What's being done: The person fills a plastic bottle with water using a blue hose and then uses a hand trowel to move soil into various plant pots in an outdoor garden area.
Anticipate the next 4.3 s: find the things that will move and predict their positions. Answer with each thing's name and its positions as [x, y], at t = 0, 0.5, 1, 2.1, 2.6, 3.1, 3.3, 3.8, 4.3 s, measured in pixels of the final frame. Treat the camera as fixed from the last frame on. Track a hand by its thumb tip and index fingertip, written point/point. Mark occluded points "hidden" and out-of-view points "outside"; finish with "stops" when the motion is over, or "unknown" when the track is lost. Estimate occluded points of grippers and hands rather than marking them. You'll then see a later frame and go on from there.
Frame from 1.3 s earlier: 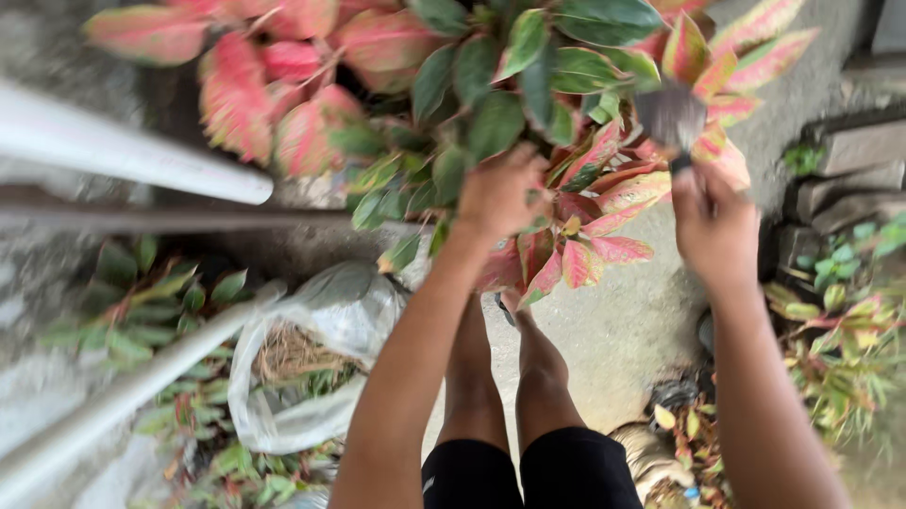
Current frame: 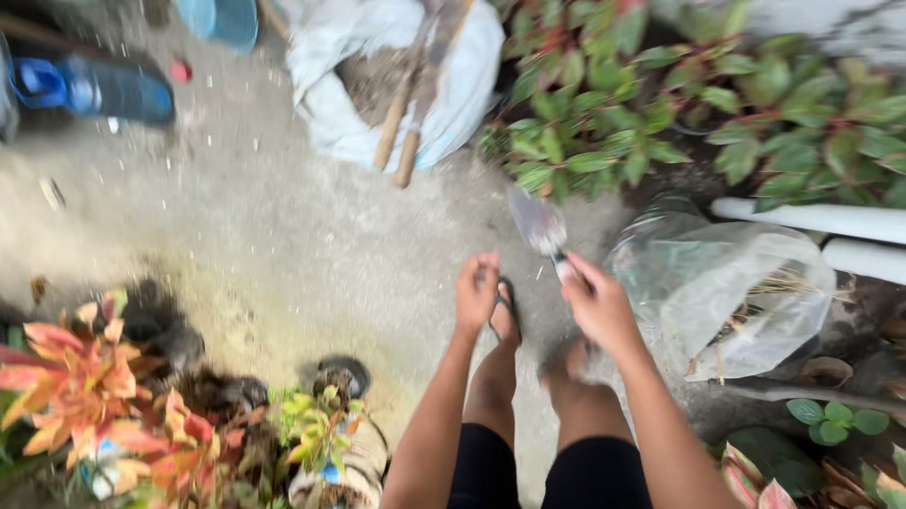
hand trowel with pink and black handle: [551, 243] [420, 102] [391, 83] [548, 191] [597, 261] [581, 209] [578, 201] [568, 185] [604, 215]
left hand: [493, 267]/[495, 263] [455, 214]/[457, 209] [464, 208]/[465, 202] [499, 243]/[505, 240] [544, 185]/[563, 175] [540, 157]/[572, 143] [537, 159]/[565, 143] [550, 151]/[571, 137] [551, 162]/[563, 154]
right hand: [564, 279]/[565, 258] [419, 113]/[426, 111] [390, 98]/[400, 94] [587, 214]/[580, 197] [618, 277]/[619, 268] [597, 225]/[597, 217] [591, 211]/[593, 204] [571, 204]/[580, 192] [589, 203]/[588, 189]

